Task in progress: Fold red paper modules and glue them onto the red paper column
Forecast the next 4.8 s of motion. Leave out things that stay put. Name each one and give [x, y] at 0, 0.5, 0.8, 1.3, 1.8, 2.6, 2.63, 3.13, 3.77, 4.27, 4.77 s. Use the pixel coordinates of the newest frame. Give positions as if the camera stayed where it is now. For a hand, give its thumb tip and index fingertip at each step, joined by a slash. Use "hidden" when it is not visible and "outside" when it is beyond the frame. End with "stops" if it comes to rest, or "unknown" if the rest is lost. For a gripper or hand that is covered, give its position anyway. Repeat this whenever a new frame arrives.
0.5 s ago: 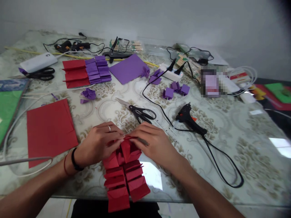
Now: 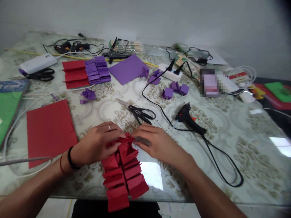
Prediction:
red folded paper column: [124, 172] [123, 174] [123, 175] [123, 178] [121, 187] [117, 204] [117, 207] [114, 178] [109, 150] [103, 146] [96, 150]
left hand: [120, 140]/[127, 140] [122, 145]/[124, 148] [123, 149]/[121, 152] [121, 147]/[121, 151] [122, 148]/[125, 149] [120, 160]/[125, 143] [112, 154]/[117, 136] [58, 135]/[47, 115] [52, 128]/[50, 123] [58, 124]/[49, 108] [60, 119]/[51, 99]
right hand: [134, 140]/[129, 139] [132, 142]/[132, 143] [131, 146]/[129, 145] [129, 145]/[129, 147] [129, 144]/[126, 145] [132, 154]/[124, 141] [132, 162]/[124, 142] [126, 172]/[116, 150] [118, 160]/[112, 132] [121, 151]/[112, 134] [120, 155]/[110, 136]

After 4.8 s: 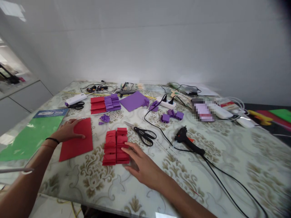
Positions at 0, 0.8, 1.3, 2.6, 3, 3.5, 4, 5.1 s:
small red paper sheet: [79, 129] [78, 129] hidden [130, 138] [129, 141] [129, 144] stops

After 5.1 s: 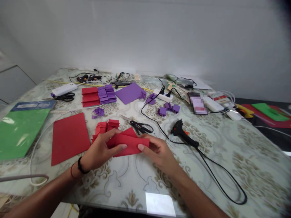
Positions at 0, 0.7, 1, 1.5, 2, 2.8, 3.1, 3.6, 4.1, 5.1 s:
small red paper sheet: [127, 143] [128, 151] [128, 151] [129, 152] [130, 153] [132, 154] [132, 153] [132, 152] [131, 144] [130, 158]
left hand: [126, 144]/[125, 135] [127, 150]/[133, 135] [126, 148]/[131, 131] [127, 149]/[136, 134] [127, 149]/[139, 136] [129, 149]/[138, 137] [129, 148]/[138, 136] [126, 147]/[141, 137] [123, 143]/[135, 133] [130, 149]/[116, 158]
right hand: [137, 144]/[136, 146] [132, 147]/[135, 148] [134, 143]/[134, 140] [135, 142]/[139, 150] [136, 142]/[138, 148] [140, 139]/[139, 146] [140, 139]/[140, 146] [139, 139]/[138, 144] [138, 138]/[138, 146] [136, 143]/[136, 148]

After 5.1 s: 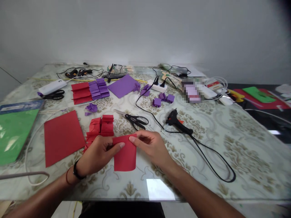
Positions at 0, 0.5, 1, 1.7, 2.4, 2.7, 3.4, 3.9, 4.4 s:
small red paper sheet: [125, 153] [125, 152] [123, 148] [122, 142] [121, 134] [121, 135] [126, 141] [127, 144] [127, 147]
left hand: [124, 144]/[111, 154] [123, 141]/[108, 150] [121, 138]/[107, 149] [121, 136]/[111, 145] [123, 141]/[116, 141] [122, 139]/[113, 141] [126, 143]/[124, 145] [127, 144]/[122, 150] [127, 147]/[119, 154]
right hand: [129, 137]/[130, 142] [130, 135]/[131, 142] [126, 138]/[134, 147] [124, 139]/[138, 149] [125, 138]/[133, 147] [124, 139]/[132, 146] [130, 134]/[131, 141] [132, 133]/[136, 142] [135, 132]/[135, 136]

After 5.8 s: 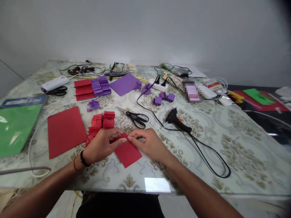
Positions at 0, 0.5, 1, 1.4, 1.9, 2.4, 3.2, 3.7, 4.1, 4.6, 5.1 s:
small red paper sheet: [127, 151] [117, 137] [125, 145] [127, 151] [124, 140] [127, 148] [125, 130] [130, 142] [124, 139] [123, 131] [124, 130]
left hand: [126, 138]/[124, 141] [112, 123]/[110, 127] [122, 132]/[120, 137] [125, 138]/[126, 141] [120, 129]/[119, 133] [123, 142]/[125, 144] [112, 125]/[110, 127] [122, 134]/[122, 136] [118, 129]/[117, 132] [116, 123]/[114, 124] [116, 124]/[117, 119]
right hand: [128, 137]/[127, 142] [134, 136]/[135, 141] [129, 136]/[130, 139] [131, 142]/[130, 144] [138, 131]/[137, 131] [131, 143]/[130, 145] [144, 121]/[142, 121] [132, 133]/[131, 135] [138, 126]/[138, 130] [132, 137]/[129, 126] [132, 136]/[132, 116]

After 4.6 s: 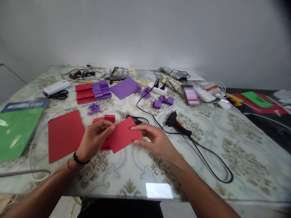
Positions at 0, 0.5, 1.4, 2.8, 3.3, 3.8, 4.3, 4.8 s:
small red paper sheet: [124, 134] [125, 134] [127, 141] [126, 151] [135, 135] [127, 137] [128, 143] [127, 140]
left hand: [117, 127]/[114, 128] [116, 127]/[118, 123] [121, 136]/[125, 132] [119, 143]/[121, 148] [116, 132]/[117, 130] [127, 140]/[120, 147] [131, 153]/[120, 155] [123, 138]/[122, 135]
right hand: [132, 141]/[130, 129] [133, 140]/[132, 120] [134, 133]/[133, 125] [133, 142]/[133, 144] [144, 124]/[145, 129] [131, 136]/[131, 124] [131, 138]/[126, 133] [136, 130]/[134, 134]

